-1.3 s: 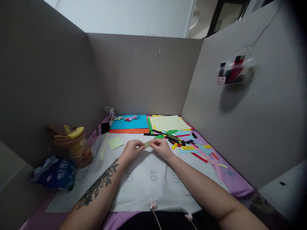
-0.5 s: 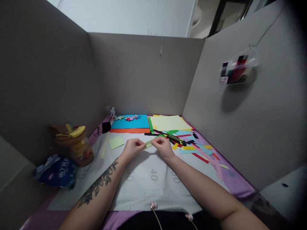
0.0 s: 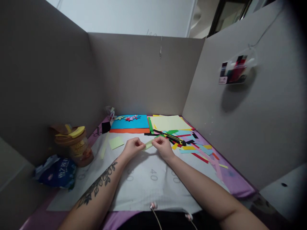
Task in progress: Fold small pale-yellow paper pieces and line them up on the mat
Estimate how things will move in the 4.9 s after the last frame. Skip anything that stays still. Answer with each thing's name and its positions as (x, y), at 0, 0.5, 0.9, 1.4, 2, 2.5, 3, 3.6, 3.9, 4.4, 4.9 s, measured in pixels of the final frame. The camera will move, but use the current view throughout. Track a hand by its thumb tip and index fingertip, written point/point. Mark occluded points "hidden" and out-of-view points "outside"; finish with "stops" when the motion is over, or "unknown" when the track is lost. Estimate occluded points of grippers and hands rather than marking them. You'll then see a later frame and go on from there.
small pale-yellow paper piece: (149, 144) (149, 145) (149, 146) (149, 147) (148, 147) (147, 146) (147, 145) (145, 139) (148, 137) (147, 139) (148, 141)
left hand: (145, 145)/(141, 147) (145, 147)/(147, 147) (145, 147)/(147, 147) (145, 148)/(147, 147) (144, 148)/(147, 148) (145, 148)/(145, 145) (144, 147)/(143, 145) (140, 141)/(137, 139) (143, 141)/(139, 139) (145, 145)/(143, 143) (146, 149)/(143, 143)
right hand: (153, 142)/(155, 143) (152, 142)/(154, 144) (152, 142)/(155, 143) (152, 143)/(152, 140) (152, 143)/(151, 141) (151, 146)/(149, 140) (152, 145)/(151, 138) (156, 142)/(155, 137) (149, 145)/(150, 140) (148, 142)/(150, 143) (161, 132)/(162, 135)

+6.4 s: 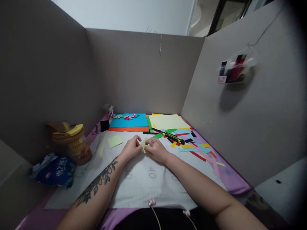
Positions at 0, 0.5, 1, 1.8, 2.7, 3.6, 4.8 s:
left hand: (139, 147)/(141, 142) (142, 151)/(146, 152) (140, 155)/(145, 153) (141, 156)/(145, 156) stops
right hand: (148, 149)/(145, 151) (151, 148)/(147, 150) (155, 151)/(147, 147) (149, 147)/(148, 149) stops

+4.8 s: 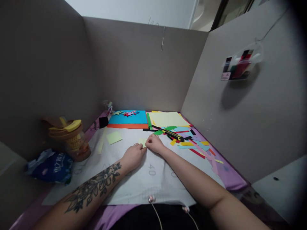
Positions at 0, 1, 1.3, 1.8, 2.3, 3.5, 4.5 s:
small pale-yellow paper piece: (143, 144) (144, 144) (144, 144) (144, 145) (144, 146) (141, 145) (152, 151)
left hand: (142, 153)/(144, 153) (141, 153)/(143, 154) (138, 147)/(143, 146) (142, 148)/(142, 151) (141, 147)/(141, 149) (135, 142)/(137, 141) (149, 142)/(146, 140)
right hand: (147, 143)/(147, 145) (154, 142)/(149, 140) (151, 149)/(144, 151) (150, 150)/(144, 147) (151, 154)/(144, 154) (141, 156)/(137, 149) (150, 143)/(151, 140)

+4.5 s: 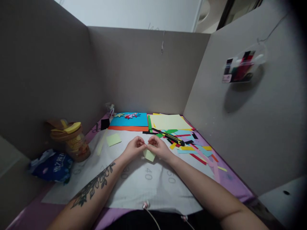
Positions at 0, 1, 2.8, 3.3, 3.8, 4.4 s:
small pale-yellow paper piece: (149, 155) (142, 148) (144, 149) stops
left hand: (147, 146)/(144, 143) (137, 150)/(140, 148) (141, 159)/(144, 160) (141, 156)/(147, 155) (143, 157)/(146, 158) (144, 158)/(145, 162)
right hand: (148, 147)/(149, 143) (148, 148)/(147, 151) (147, 147)/(147, 149) (147, 147)/(147, 148) (147, 146)/(147, 148) (147, 146)/(148, 143)

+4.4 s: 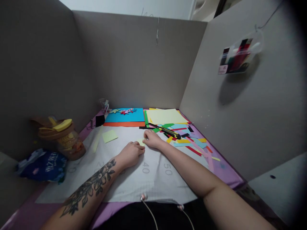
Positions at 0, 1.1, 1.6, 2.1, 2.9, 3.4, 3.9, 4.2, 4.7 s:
right hand: (144, 141)/(145, 138) (150, 145)/(143, 147) stops

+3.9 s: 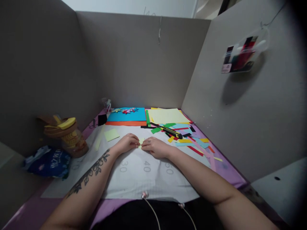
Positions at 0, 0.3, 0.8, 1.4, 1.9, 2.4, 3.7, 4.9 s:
left hand: (138, 145)/(140, 145) (132, 142)/(137, 136) (134, 135)/(132, 126) (138, 145)/(140, 145) (141, 143)/(141, 145) (141, 142)/(140, 143) (140, 142)/(140, 144) (134, 135)/(136, 133)

